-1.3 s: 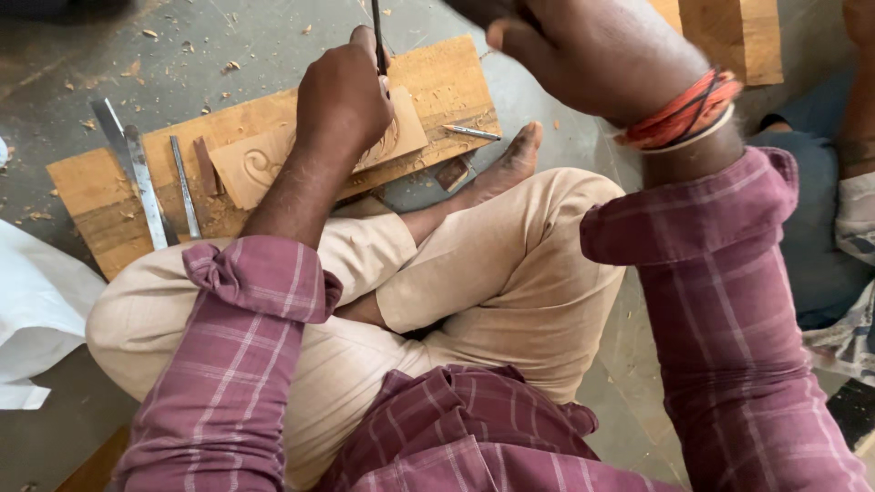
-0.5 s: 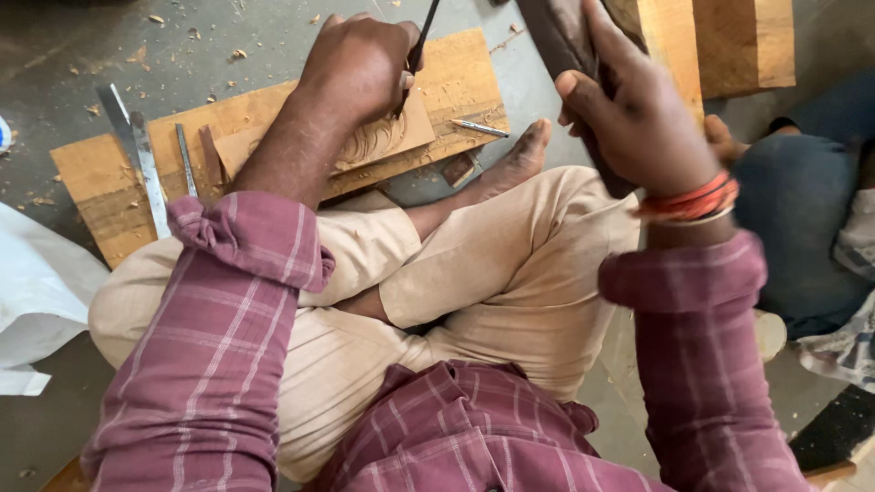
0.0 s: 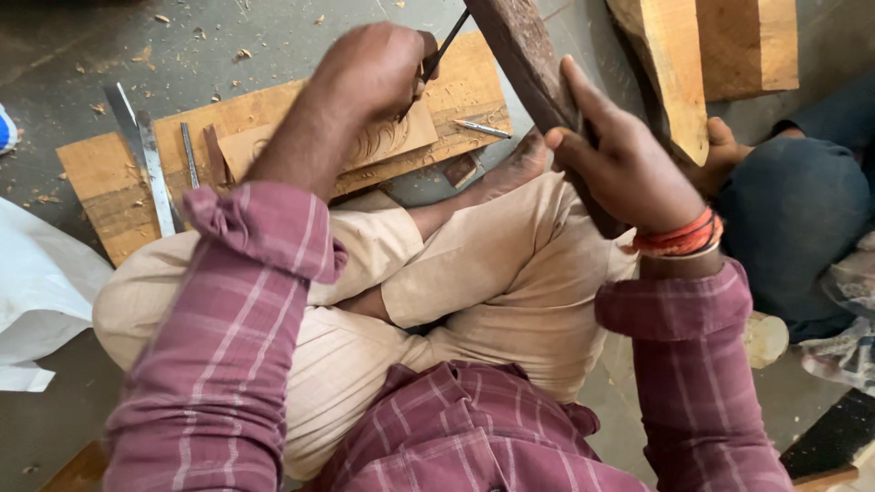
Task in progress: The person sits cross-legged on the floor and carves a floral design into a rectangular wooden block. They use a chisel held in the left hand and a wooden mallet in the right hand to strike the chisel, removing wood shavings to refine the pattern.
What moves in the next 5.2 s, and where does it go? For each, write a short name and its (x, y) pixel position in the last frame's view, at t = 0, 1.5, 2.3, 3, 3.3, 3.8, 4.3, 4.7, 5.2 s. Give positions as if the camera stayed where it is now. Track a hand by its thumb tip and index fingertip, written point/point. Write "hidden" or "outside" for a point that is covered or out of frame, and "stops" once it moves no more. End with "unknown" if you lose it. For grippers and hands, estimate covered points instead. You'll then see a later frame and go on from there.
dark wooden mallet stick: (536, 75) (539, 130) (541, 141) (550, 141) (545, 156) (558, 161) (551, 160) (541, 155) (544, 145)
thin dark chisel: (446, 44) (456, 88) (465, 95) outside (180, 79) (107, 111) (104, 118) (153, 126) (153, 126)
flat steel chisel with rounded end: (156, 174) (156, 174) (156, 174) (156, 174) (156, 174) (156, 174) (156, 174) (176, 180) (341, 32)
left hand: (412, 78)/(428, 62) (472, 68)/(476, 85) (482, 77)/(479, 99) outside (173, 73)/(175, 80) (137, 119)/(122, 109) (158, 137)/(141, 135) (174, 130)/(144, 122) (303, 43)/(308, 23)
right hand: (552, 145)/(569, 66) (539, 160)/(580, 107) (543, 174)/(561, 124) (559, 184)/(558, 130) (557, 187)/(552, 136) (561, 191)/(557, 135) (554, 191)/(554, 133) (545, 192)/(558, 137) (547, 184)/(558, 128)

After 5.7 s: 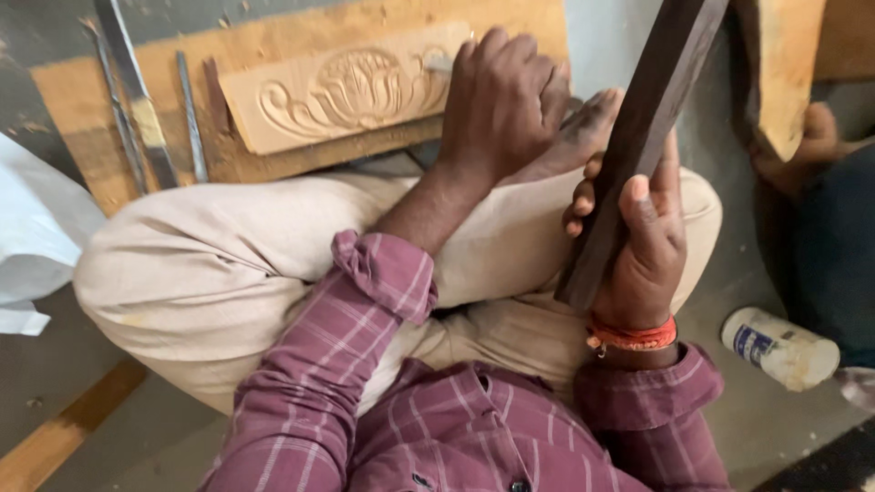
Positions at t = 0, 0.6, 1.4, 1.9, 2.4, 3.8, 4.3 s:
dark wooden mallet stick: (645, 130) (626, 82) (647, 73) (670, 78) (684, 72) (678, 65) (619, 75)
flat steel chisel with rounded end: (492, 79) (514, 55) (512, 53) (507, 49) (500, 50) (506, 43) (505, 42)
left hand: (566, 70)/(539, 93) (574, 27)/(549, 67) (569, 21)/(546, 68) (560, 14)/(539, 63) (555, 13)/(535, 60) (569, 1)/(547, 40) (567, 2)/(543, 39)
right hand: (638, 180)/(658, 115) (574, 175)/(654, 111) (565, 176)/(646, 112) (567, 187)/(659, 121) (572, 185)/(674, 127) (608, 171)/(685, 109) (574, 173)/(649, 101)

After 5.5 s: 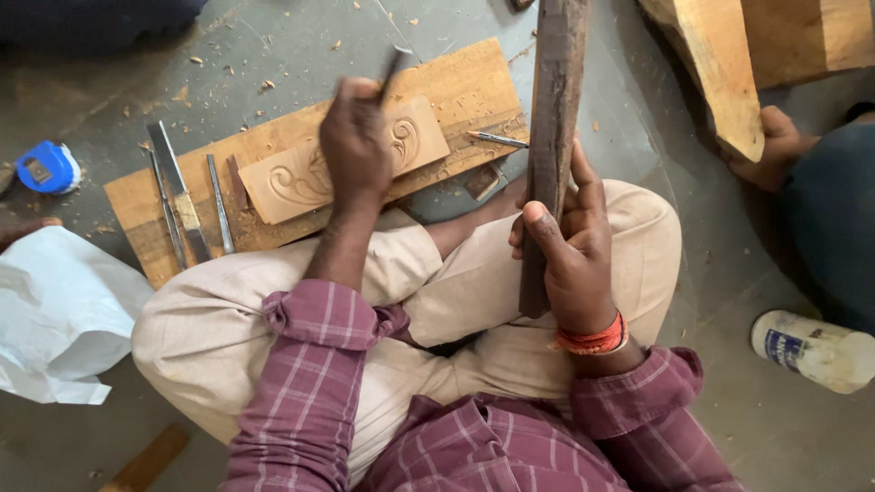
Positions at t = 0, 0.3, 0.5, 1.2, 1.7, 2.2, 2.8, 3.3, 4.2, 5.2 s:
dark wooden mallet stick: (552, 137) (559, 143) (551, 143) (549, 114) (535, 23) (537, 27) (492, 54) (537, 71) (447, 26) (519, 87)
flat steel chisel with rounded end: (386, 85) (353, 63) (389, 62) (402, 76) (413, 73) (414, 67) (425, 80) (362, 65) (388, 62) (354, 84)
left hand: (358, 81)/(372, 93) (365, 63)/(372, 53) (396, 72)/(395, 55) (403, 94)/(403, 67) (406, 100)/(405, 74) (409, 101)/(401, 77) (415, 107)/(409, 89) (390, 87)/(374, 73) (403, 93)/(383, 78) (383, 92)/(371, 80)
right hand: (531, 206)/(570, 140) (536, 205)/(577, 137) (529, 210)/(571, 143) (512, 163)/(558, 71) (505, 67)/(517, 24) (520, 72)/(530, 8) (526, 130)/(538, 21) (540, 165)/(585, 71) (446, 64)/(465, 28) (521, 161)/(552, 75)

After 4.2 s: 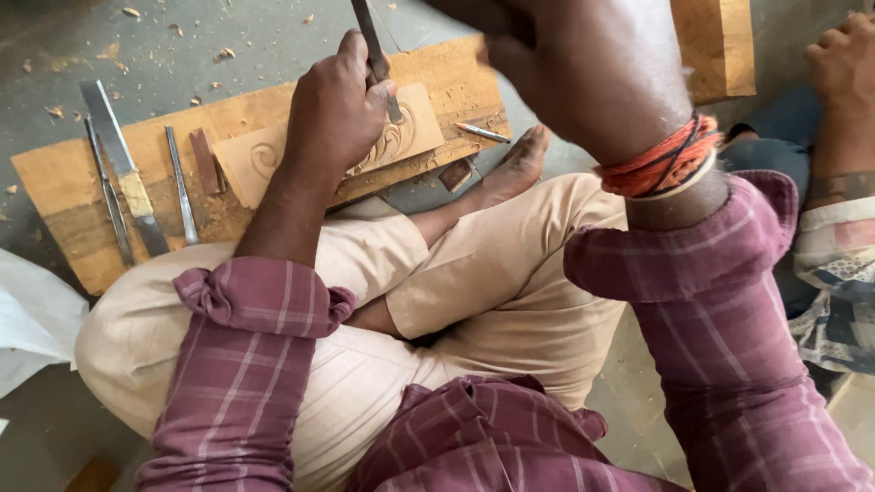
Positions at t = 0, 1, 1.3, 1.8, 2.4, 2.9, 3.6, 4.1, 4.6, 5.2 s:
dark wooden mallet stick: (485, 14) (541, 81) (539, 91) (345, 48) (367, 49) (374, 50) (393, 82) (519, 70) (545, 61) (483, 15)
flat steel chisel with rounded end: (375, 52) (338, 71) (337, 91) (362, 95) (350, 82) (366, 87) (378, 96) (336, 66) (356, 63) (367, 59)
left hand: (389, 85)/(368, 69) (373, 82)/(360, 69) (371, 96)/(359, 87) (377, 93)/(357, 100) (377, 92)/(359, 90) (381, 94)/(363, 96) (394, 97)/(376, 99) (380, 81)/(365, 67) (382, 78)/(364, 63) (390, 78)/(370, 71)
right hand: (481, 53)/(503, 18) (546, 153)/(566, 73) (541, 160)/(560, 79) (417, 109)/(404, 12) (438, 113)/(418, 17) (442, 111)/(421, 24) (459, 144)/(436, 41) (532, 128)/(548, 39) (549, 81)/(534, 48) (489, 47)/(509, 9)

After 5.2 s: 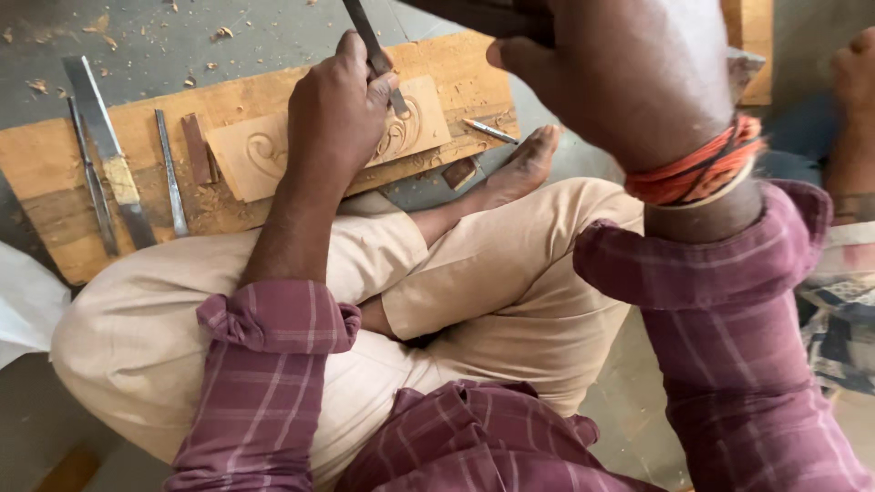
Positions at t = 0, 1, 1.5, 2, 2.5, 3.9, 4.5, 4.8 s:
dark wooden mallet stick: (492, 16) (473, 36) (546, 57) (564, 88) (557, 93) (552, 85) (550, 97) (540, 101)
flat steel chisel with rounded end: (373, 51) (389, 52) (336, 71) (308, 71) (317, 107) (291, 155) stops
narrow steel gouge: (171, 172) (171, 172) (171, 172) (171, 172) (171, 172) (172, 142) (59, 109) (333, 94)
left hand: (395, 73)/(375, 64) (400, 83)/(380, 66) (370, 100)/(352, 92) (318, 121)/(297, 113) (311, 142)/(306, 134) (155, 152)/(123, 156) (26, 76)/(45, 92) (310, 82)/(283, 56)
right hand: (496, 51)/(519, 12) (511, 75)/(525, 27) (516, 81)/(532, 22) (596, 38)/(559, 59) (577, 56)/(552, 72) (569, 58)/(545, 72) (570, 58)/(542, 74) (561, 56)/(533, 76)

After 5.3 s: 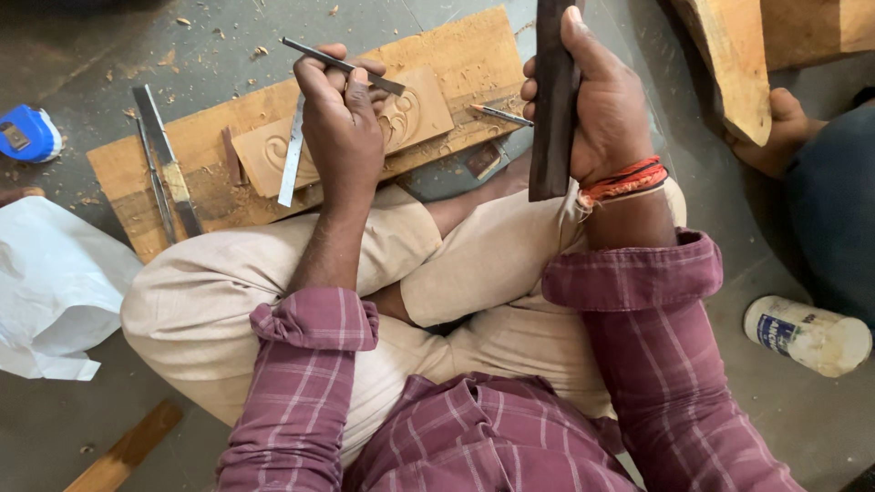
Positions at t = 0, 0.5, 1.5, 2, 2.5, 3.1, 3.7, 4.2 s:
dark wooden mallet stick: (552, 89) (540, 96) (505, 52) (529, 50) (521, 55) (554, 55) (562, 111) (564, 102)
narrow steel gouge: (343, 66) (349, 67) (345, 45) (364, 52) (376, 64) (381, 52) (399, 52) (385, 85)
left hand: (358, 68)/(343, 53) (364, 69)/(349, 53) (392, 61)/(384, 38) (391, 67)/(390, 46) (406, 61)/(399, 54) (396, 61)/(402, 53) (478, 74)/(479, 70) (485, 87)/(486, 87)
right hand: (579, 15)/(544, 41) (554, 22)/(528, 16) (480, 78)/(493, 16) (494, 58)/(507, 53) (510, 77)/(530, 60) (515, 77)/(531, 49) (528, 68)/(537, 46) (552, 48)/(562, 36)

